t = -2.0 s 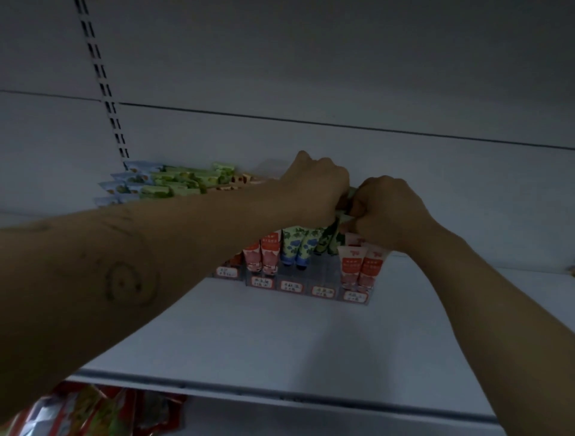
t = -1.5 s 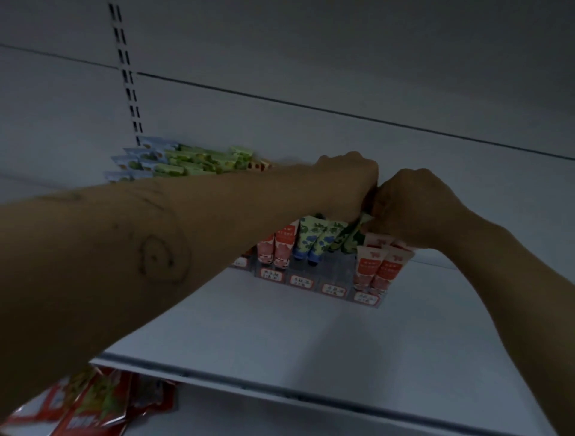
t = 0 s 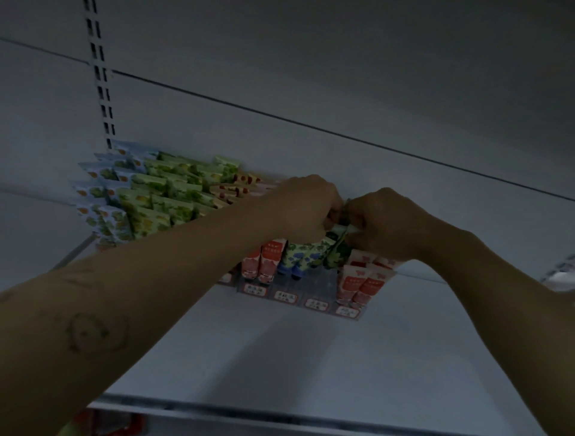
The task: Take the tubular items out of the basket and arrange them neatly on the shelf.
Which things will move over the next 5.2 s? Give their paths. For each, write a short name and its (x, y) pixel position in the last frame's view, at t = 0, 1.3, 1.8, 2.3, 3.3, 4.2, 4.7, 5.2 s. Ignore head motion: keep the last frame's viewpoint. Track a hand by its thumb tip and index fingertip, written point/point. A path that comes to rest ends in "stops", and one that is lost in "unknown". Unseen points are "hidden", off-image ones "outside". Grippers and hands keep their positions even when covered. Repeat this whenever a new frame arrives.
dark green floral tube: (332, 240) (332, 250) (326, 252) stops
dark green floral tube: hidden hidden hidden outside hidden outside outside (328, 335)
dark green floral tube: hidden hidden hidden outside outside outside outside (452, 401)
left hand: (323, 219)/(321, 223) (324, 221)/(328, 225) (324, 254)/(332, 228) outside outside outside outside (339, 309)/(332, 258)
right hand: (345, 237)/(365, 230) (343, 236)/(349, 230) (359, 246)/(359, 199) outside outside outside outside (364, 320)/(387, 293)

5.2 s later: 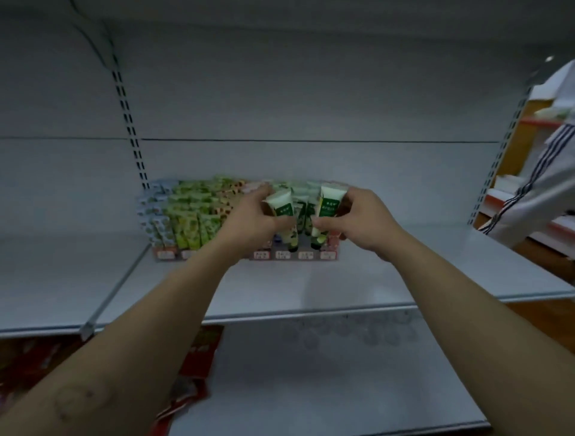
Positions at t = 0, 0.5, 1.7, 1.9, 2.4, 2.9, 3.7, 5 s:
dark green floral tube: (285, 218) (304, 175) (307, 215) (308, 216) (310, 214) (310, 222) (310, 220) (294, 222)
dark green floral tube: (326, 214) (333, 169) (321, 167) (321, 167) (323, 164) (328, 160) (319, 172) (302, 218)
left hand: (296, 219)/(289, 198) (316, 177)/(303, 168) (315, 208)/(313, 198) (314, 211)/(310, 202) (317, 203)/(310, 196) (310, 197)/(311, 199) (295, 213)/(295, 199) (288, 214)/(282, 214)
right hand: (310, 221)/(318, 205) (330, 166)/(336, 164) (324, 161)/(330, 164) (324, 161)/(331, 164) (321, 163)/(327, 163) (322, 157)/(330, 163) (315, 162)/(322, 164) (300, 217)/(305, 214)

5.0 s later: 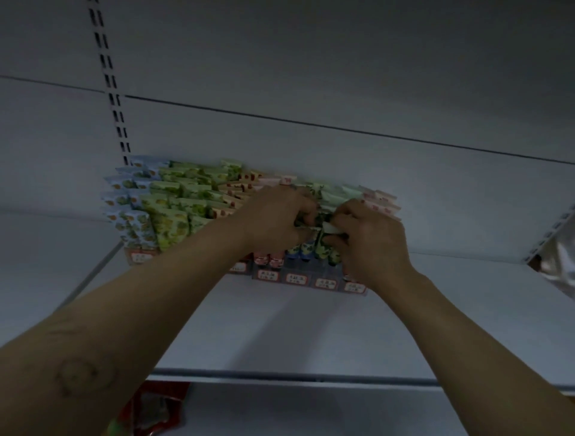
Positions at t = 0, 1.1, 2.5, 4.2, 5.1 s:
left hand: (313, 231)/(305, 231) (314, 233)/(307, 230) (292, 268)/(302, 236) outside outside
right hand: (329, 238)/(337, 234) (328, 246)/(332, 236) (342, 272)/(351, 232) outside outside

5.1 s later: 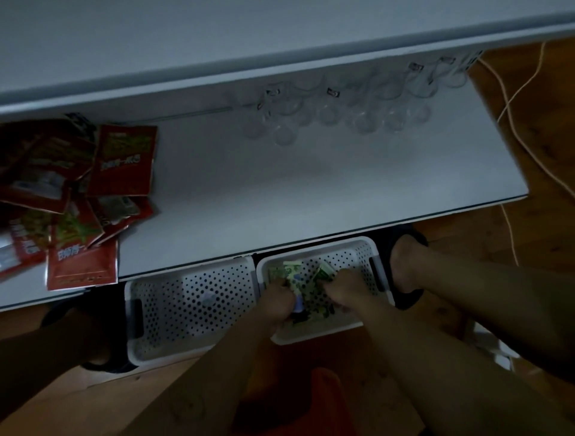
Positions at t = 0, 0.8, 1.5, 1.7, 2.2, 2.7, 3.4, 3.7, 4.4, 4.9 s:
pale green and blue tube: (295, 286) (298, 284) (276, 236) (257, 184) hidden hidden hidden hidden hidden outside
dark green floral tube: (319, 280) (324, 278) (301, 239) (289, 201) hidden hidden hidden hidden hidden outside
left hand: (292, 304)/(297, 299) (296, 300)/(302, 289) (275, 262)/(279, 236) (258, 219)/(260, 178) unknown
right hand: (319, 282)/(331, 296) (308, 277)/(321, 283) (281, 254)/(279, 240) (264, 225)/(261, 204) unknown

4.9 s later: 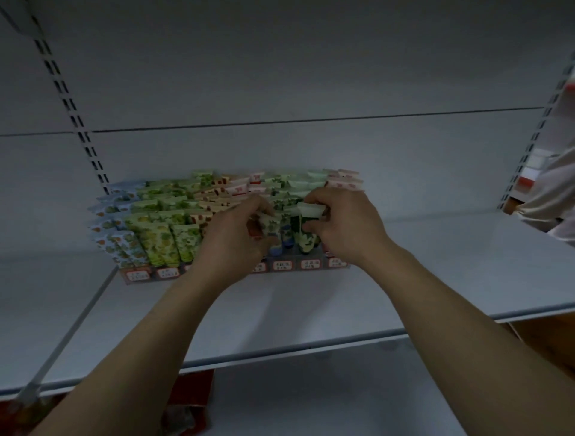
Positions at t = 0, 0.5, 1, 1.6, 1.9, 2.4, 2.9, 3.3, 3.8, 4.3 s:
pale green and blue tube: (272, 233) (277, 238) (274, 242) (267, 241) (283, 238) (277, 250) (276, 236) (274, 235) (271, 236) (272, 241)
dark green floral tube: (309, 225) (312, 229) (306, 233) (308, 237) (303, 241) (306, 240) (298, 233) (300, 230) (303, 231) (302, 237)
left hand: (279, 235)/(272, 216) (275, 238)/(266, 232) (267, 238)/(264, 233) (254, 237)/(251, 229) (260, 235)/(269, 229) (270, 254)/(267, 247) (272, 226)/(267, 216) (280, 228)/(269, 222) (278, 234)/(266, 226) (279, 241)/(270, 237)
right hand: (303, 222)/(300, 199) (307, 224)/(305, 204) (305, 226)/(303, 215) (315, 243)/(316, 231) (316, 251)/(314, 241) (305, 231)/(307, 223) (294, 218)/(288, 209) (296, 224)/(292, 209) (299, 225)/(299, 212) (305, 238)/(307, 228)

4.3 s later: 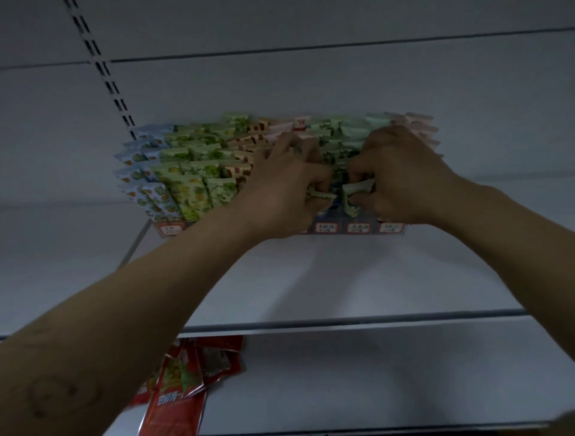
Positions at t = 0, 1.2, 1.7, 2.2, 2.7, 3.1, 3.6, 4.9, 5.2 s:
pale green and blue tube: (322, 201) (314, 194) (315, 193) (317, 194) (319, 196) (320, 195) (322, 190) (317, 192) (321, 201)
dark green floral tube: (355, 197) (359, 184) (357, 187) (355, 192) (355, 193) (353, 194) (352, 196) hidden hidden
left hand: (329, 201)/(320, 196) (330, 193)/(313, 186) (328, 198)/(307, 188) (329, 195)/(312, 186) (332, 198)/(313, 189) (334, 193)/(315, 184) (340, 188)/(319, 176) (328, 185)/(305, 169) (312, 197)/(316, 122)
right hand: (359, 199)/(362, 186) (362, 178)/(365, 163) (357, 185)/(370, 175) (361, 202)/(361, 188) (365, 205)/(356, 191) (361, 188)/(351, 178) (374, 209)/(363, 203) (325, 179)/(312, 170) (324, 194)/(331, 189)

